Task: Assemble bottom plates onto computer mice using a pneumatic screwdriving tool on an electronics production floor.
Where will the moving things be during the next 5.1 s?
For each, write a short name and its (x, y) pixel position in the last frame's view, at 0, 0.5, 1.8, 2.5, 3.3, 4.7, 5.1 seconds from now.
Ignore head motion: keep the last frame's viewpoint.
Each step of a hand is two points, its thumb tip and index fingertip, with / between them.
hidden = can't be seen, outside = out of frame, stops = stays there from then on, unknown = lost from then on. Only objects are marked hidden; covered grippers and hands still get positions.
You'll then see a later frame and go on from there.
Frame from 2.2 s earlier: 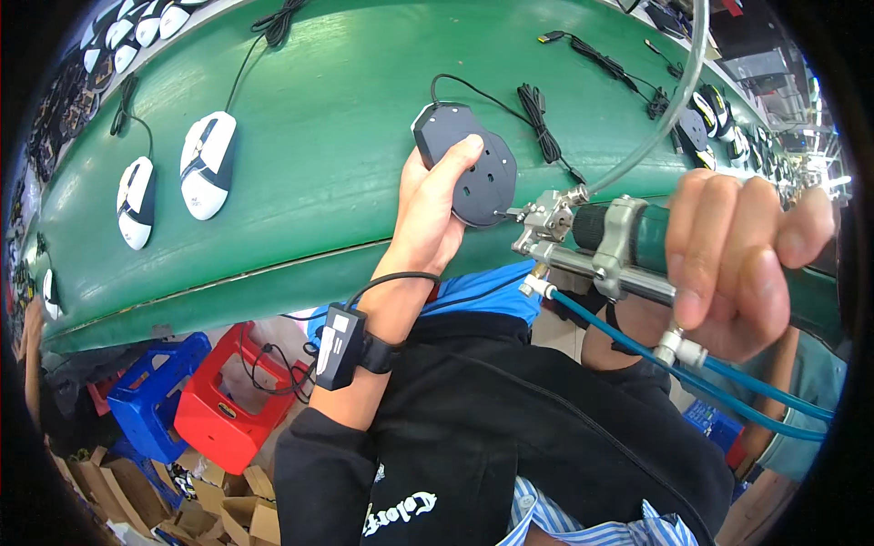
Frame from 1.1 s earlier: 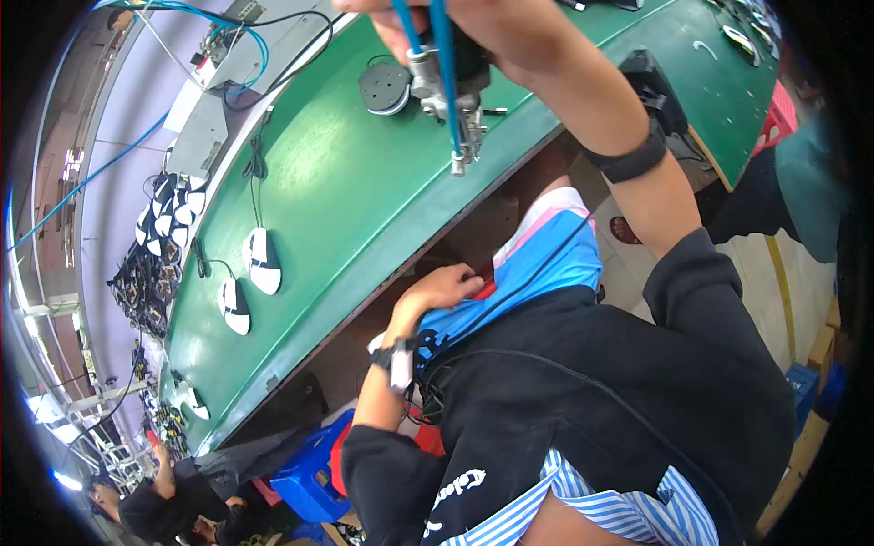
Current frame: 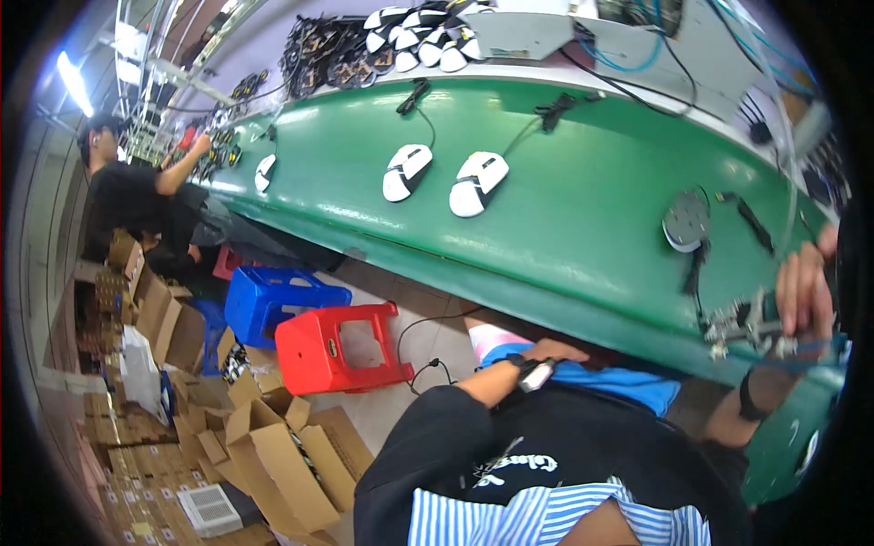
green pneumatic screwdriver: (772, 317) (819, 258) (702, 187) (702, 184) (680, 183) (719, 258) (715, 262)
white and black wired mouse: (478, 183) (487, 169) (610, 269) (613, 265) (610, 263) (607, 263) (601, 265)
left hand: (583, 360)/(581, 353) (506, 204)/(477, 147) (590, 222)/(629, 231) (590, 220)/(633, 234) (586, 219)/(631, 236) (602, 234)/(639, 250) (603, 240)/(637, 253)
right hand: (823, 287)/(816, 247) (818, 239)/(795, 178) (742, 93)/(695, 80) (773, 99)/(745, 110) (715, 92)/(692, 113) (777, 203)/(776, 218) (808, 198)/(761, 168)

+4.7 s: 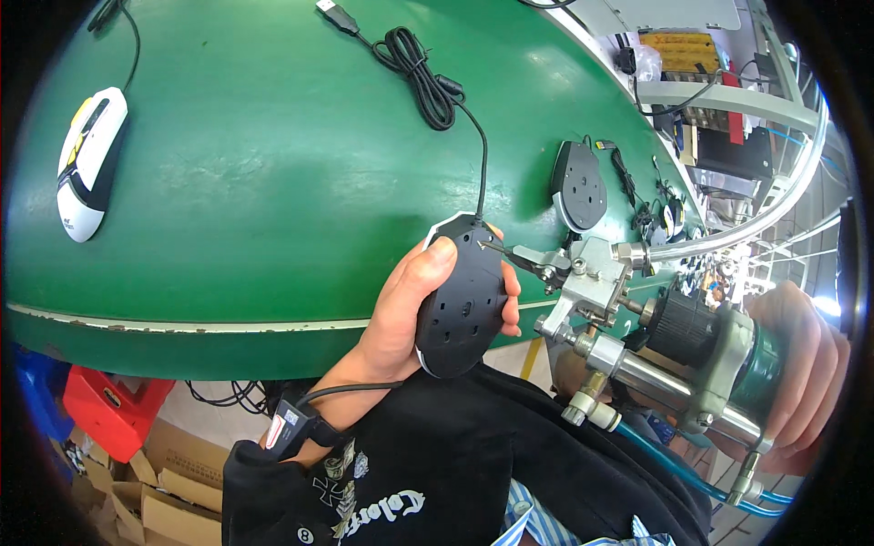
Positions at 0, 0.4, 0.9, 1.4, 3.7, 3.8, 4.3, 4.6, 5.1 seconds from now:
green pneumatic screwdriver: (690, 341) (674, 332) (682, 363) (676, 371) (627, 424) (627, 420) (679, 412) (643, 401) (621, 396)
white and black wired mouse: (462, 296) (456, 302) (478, 318) (470, 318) (467, 289) (469, 289) (437, 289) (436, 294) (429, 295)
left hand: (444, 235)/(497, 236) (447, 249)/(497, 245) (476, 278)/(511, 254) (464, 268)/(505, 255) (444, 233)/(489, 229) (438, 233)/(485, 228) (397, 230)/(470, 225) (393, 230)/(475, 227) (381, 229)/(466, 226)

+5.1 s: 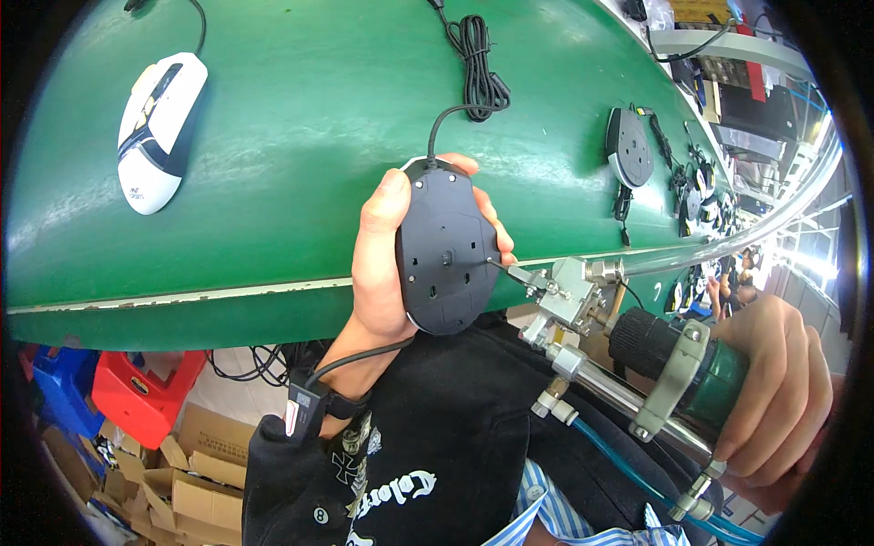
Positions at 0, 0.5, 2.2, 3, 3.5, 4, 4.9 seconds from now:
green pneumatic screwdriver: (655, 352) (664, 419) (677, 344) (659, 248) (657, 242) (655, 235) (652, 334)
white and black wired mouse: (445, 247) (453, 241) (567, 144) stops
white and black wired mouse: (160, 132) (160, 132) (363, 240) (394, 270) (391, 259) (376, 265) (374, 260)
left hand: (382, 169)/(476, 165) (382, 168)/(470, 160) (329, 188)/(367, 117) (363, 224)/(433, 168) (361, 211)/(434, 169) (355, 221)/(425, 174) (333, 201)/(407, 163)
right hand: (761, 481)/(771, 462) (766, 507)/(769, 493) (755, 424)/(744, 437) (771, 399)/(785, 392) unknown

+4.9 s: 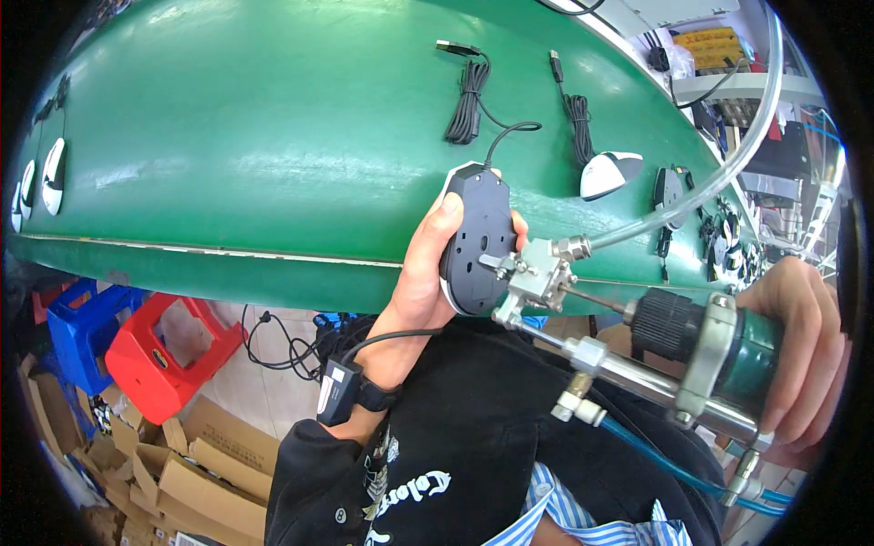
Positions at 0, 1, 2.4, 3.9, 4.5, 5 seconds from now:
green pneumatic screwdriver: (680, 332) (721, 355) (697, 350) (630, 376) (609, 362) (717, 349)
white and black wired mouse: (478, 239) (473, 237) (467, 234) (473, 235) (472, 226) (543, 158)
left hand: (446, 193)/(496, 179) (438, 190)/(492, 174) (430, 188)/(489, 173) (434, 187)/(493, 174) (430, 176)/(492, 167) (540, 158)/(493, 88)

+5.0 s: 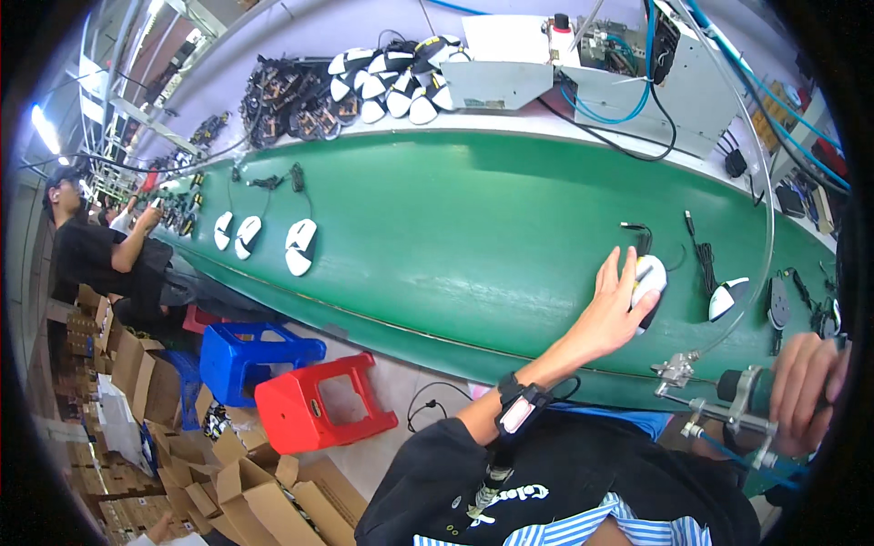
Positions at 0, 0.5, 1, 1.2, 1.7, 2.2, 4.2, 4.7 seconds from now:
green pneumatic screwdriver: (744, 392) (754, 334) (740, 302) (740, 308) (736, 314) (710, 284) hidden (708, 285)
white and black wired mouse: (647, 287) (689, 314) stops
white and black wired mouse: (389, 63) (389, 63) (389, 63) (406, 57) (374, 92) (387, 89) (380, 116) (380, 116)
white and black wired mouse: (350, 61) (350, 61) (350, 61) (350, 61) (350, 61) (350, 61) (369, 66) (335, 17)
left hand: (646, 287)/(617, 239) (418, 87)/(406, 54) (434, 51)/(430, 64) (401, 48)/(405, 50) (376, 87)/(366, 83) (394, 78)/(381, 88) (393, 83)/(381, 62) (336, 30)/(314, 13)

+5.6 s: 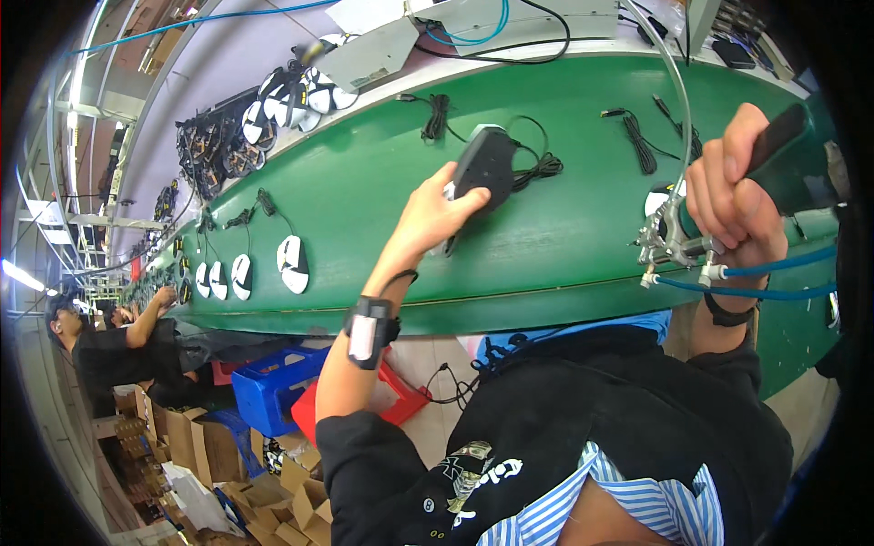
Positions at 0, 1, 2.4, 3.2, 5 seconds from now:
green pneumatic screwdriver: (737, 191) (731, 163) (584, 229) (611, 241) hidden
white and black wired mouse: (482, 173) (586, 258) (544, 288) stops
left hand: (483, 195)/(466, 174) (587, 236)/(594, 225) (527, 262)/(579, 256) (516, 257)/(578, 256) (510, 259)/(572, 253)
right hand: (750, 191)/(734, 164) (770, 77)/(782, 144) (691, 157)/(680, 205) (715, 311)/(730, 303) unknown

